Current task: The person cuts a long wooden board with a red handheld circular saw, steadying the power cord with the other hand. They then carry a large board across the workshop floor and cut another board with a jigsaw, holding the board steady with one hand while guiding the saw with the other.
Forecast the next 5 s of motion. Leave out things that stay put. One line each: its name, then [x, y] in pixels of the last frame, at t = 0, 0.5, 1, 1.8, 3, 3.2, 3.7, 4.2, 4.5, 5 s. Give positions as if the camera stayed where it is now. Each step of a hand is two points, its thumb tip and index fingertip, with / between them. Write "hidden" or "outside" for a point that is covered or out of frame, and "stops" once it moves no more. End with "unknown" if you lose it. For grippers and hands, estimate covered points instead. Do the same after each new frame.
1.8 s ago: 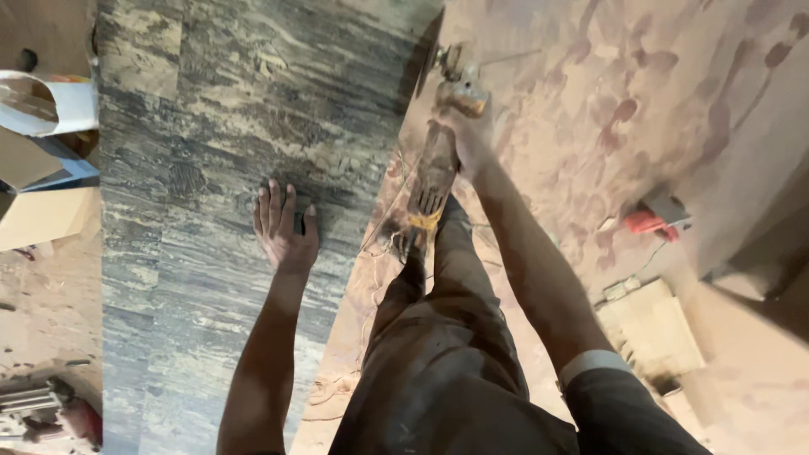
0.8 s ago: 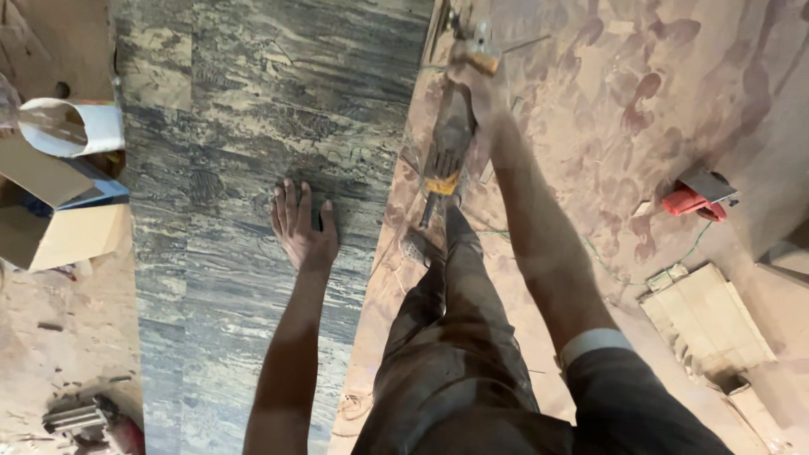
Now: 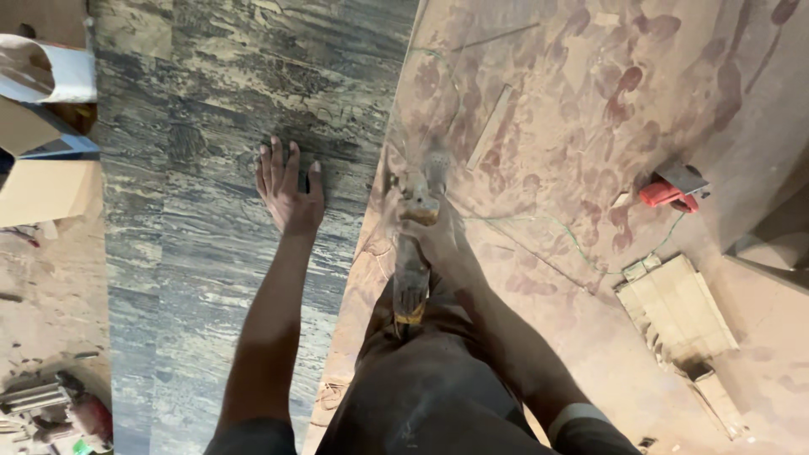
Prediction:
yellow and grey angle grinder: [413, 243] [446, 77] [411, 216] [414, 183] [411, 184] [410, 202] [381, 333] [405, 217] [390, 270] [369, 358]
left hand: [316, 163]/[294, 140] [315, 168]/[296, 149] [317, 160]/[298, 138] [304, 248]/[298, 225] [295, 294]/[274, 274] [296, 295]/[276, 276] [294, 290]/[276, 271] [290, 292]/[269, 274] [288, 290]/[271, 270] [280, 286]/[269, 265]
right hand: [405, 221]/[430, 187] [441, 42]/[441, 30] [402, 187]/[427, 156] [410, 160]/[409, 147] [404, 158]/[409, 141] [399, 175]/[423, 146] [372, 311]/[392, 280] [399, 199]/[407, 175] [383, 250]/[402, 219] [369, 330]/[379, 303]

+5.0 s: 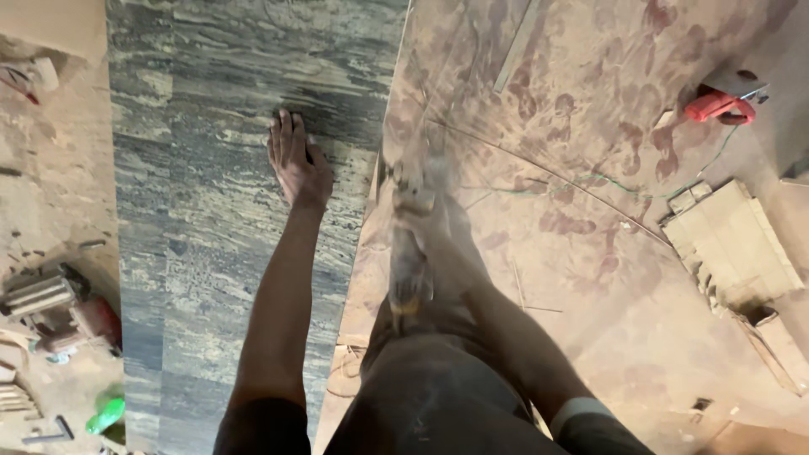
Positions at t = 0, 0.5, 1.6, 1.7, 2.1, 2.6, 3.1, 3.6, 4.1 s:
yellow and grey angle grinder: [408, 243] [437, 120] [409, 283] [416, 250] [420, 160] [397, 270] [407, 250] [401, 255] [390, 332]
left hand: [309, 133]/[296, 104] [299, 221]/[289, 201] [304, 254]/[291, 229] [302, 262]/[286, 239] [302, 269]/[278, 248] [303, 264]/[279, 243] [300, 279]/[277, 259] stops
right hand: [409, 204]/[418, 182] [428, 97]/[442, 75] [395, 257]/[407, 232] [405, 226]/[422, 201] [414, 135]/[417, 120] [389, 250]/[406, 221] [400, 229]/[420, 196] [393, 232]/[407, 206] [382, 308]/[398, 279]

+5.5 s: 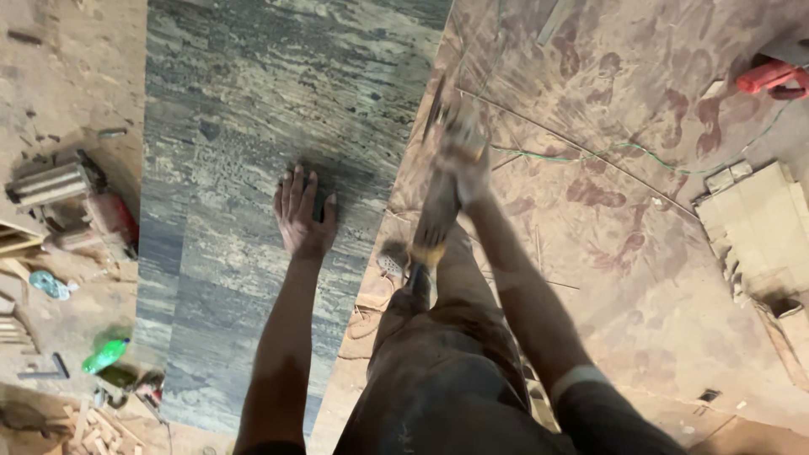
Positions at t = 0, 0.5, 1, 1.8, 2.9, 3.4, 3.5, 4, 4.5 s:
yellow and grey angle grinder: [446, 183] [434, 204] [407, 310] [416, 249] [424, 211] [391, 323] [385, 339] [394, 334] [387, 321]
left hand: [331, 195]/[311, 173] [317, 187]/[304, 167] [314, 207]/[312, 180] [305, 270]/[296, 248] [297, 314]/[287, 295] [299, 306]/[290, 287] [299, 303]/[289, 285] [282, 345]/[274, 326] [282, 342]/[275, 324]
right hand: [442, 155]/[449, 134] [430, 178]/[443, 156] [400, 287]/[417, 258] [409, 231]/[431, 205] [420, 189]/[421, 178] [385, 302]/[404, 275] [379, 322]/[402, 295] [390, 316]/[393, 302] [378, 305]/[390, 286]

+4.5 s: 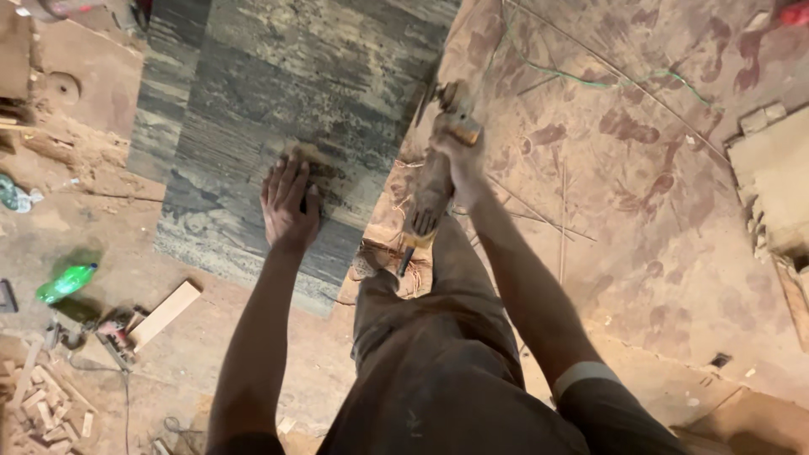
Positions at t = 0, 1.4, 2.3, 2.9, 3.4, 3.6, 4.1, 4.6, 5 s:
yellow and grey angle grinder: [440, 167] [417, 221] [435, 183] [379, 316] [405, 276] [409, 242] [372, 327] [378, 329] [376, 309]
left hand: [311, 186]/[305, 162] [310, 224]/[303, 197] [300, 217]/[291, 198] [301, 208]/[297, 189] [288, 251]/[289, 228] [284, 256]/[288, 233] [286, 252]/[290, 227] [290, 245]/[295, 223] [292, 244]/[296, 221]
right hand: [433, 142]/[447, 123] [412, 196]/[420, 184] [429, 161]/[439, 143] [374, 293]/[381, 282] [403, 254]/[405, 251] [408, 220]/[411, 211] [370, 309]/[371, 297] [377, 310]/[376, 295] [374, 291]/[376, 274]

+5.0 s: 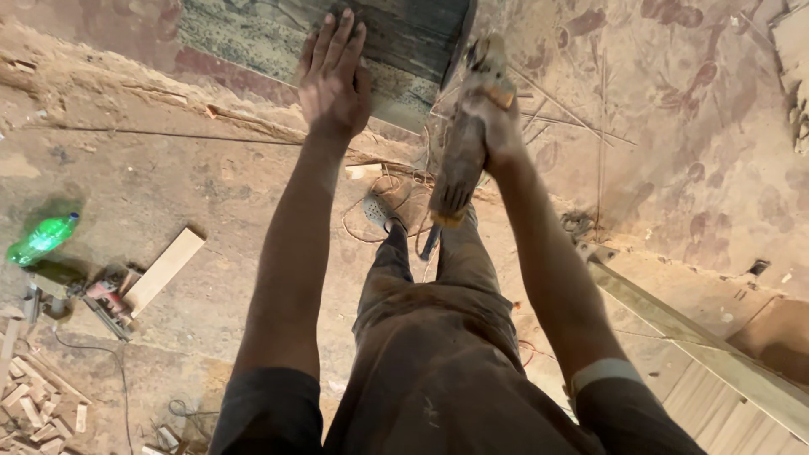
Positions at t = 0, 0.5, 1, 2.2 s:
yellow and grey angle grinder: [468, 136] [429, 240] [431, 241] [464, 130]
left hand: [355, 58]/[361, 20] [358, 54]/[362, 17] [361, 54]/[365, 20] [353, 71]/[357, 36]
right hand: [468, 107]/[466, 88] [427, 221]/[428, 209] [430, 219]/[428, 206] [464, 105]/[460, 88]

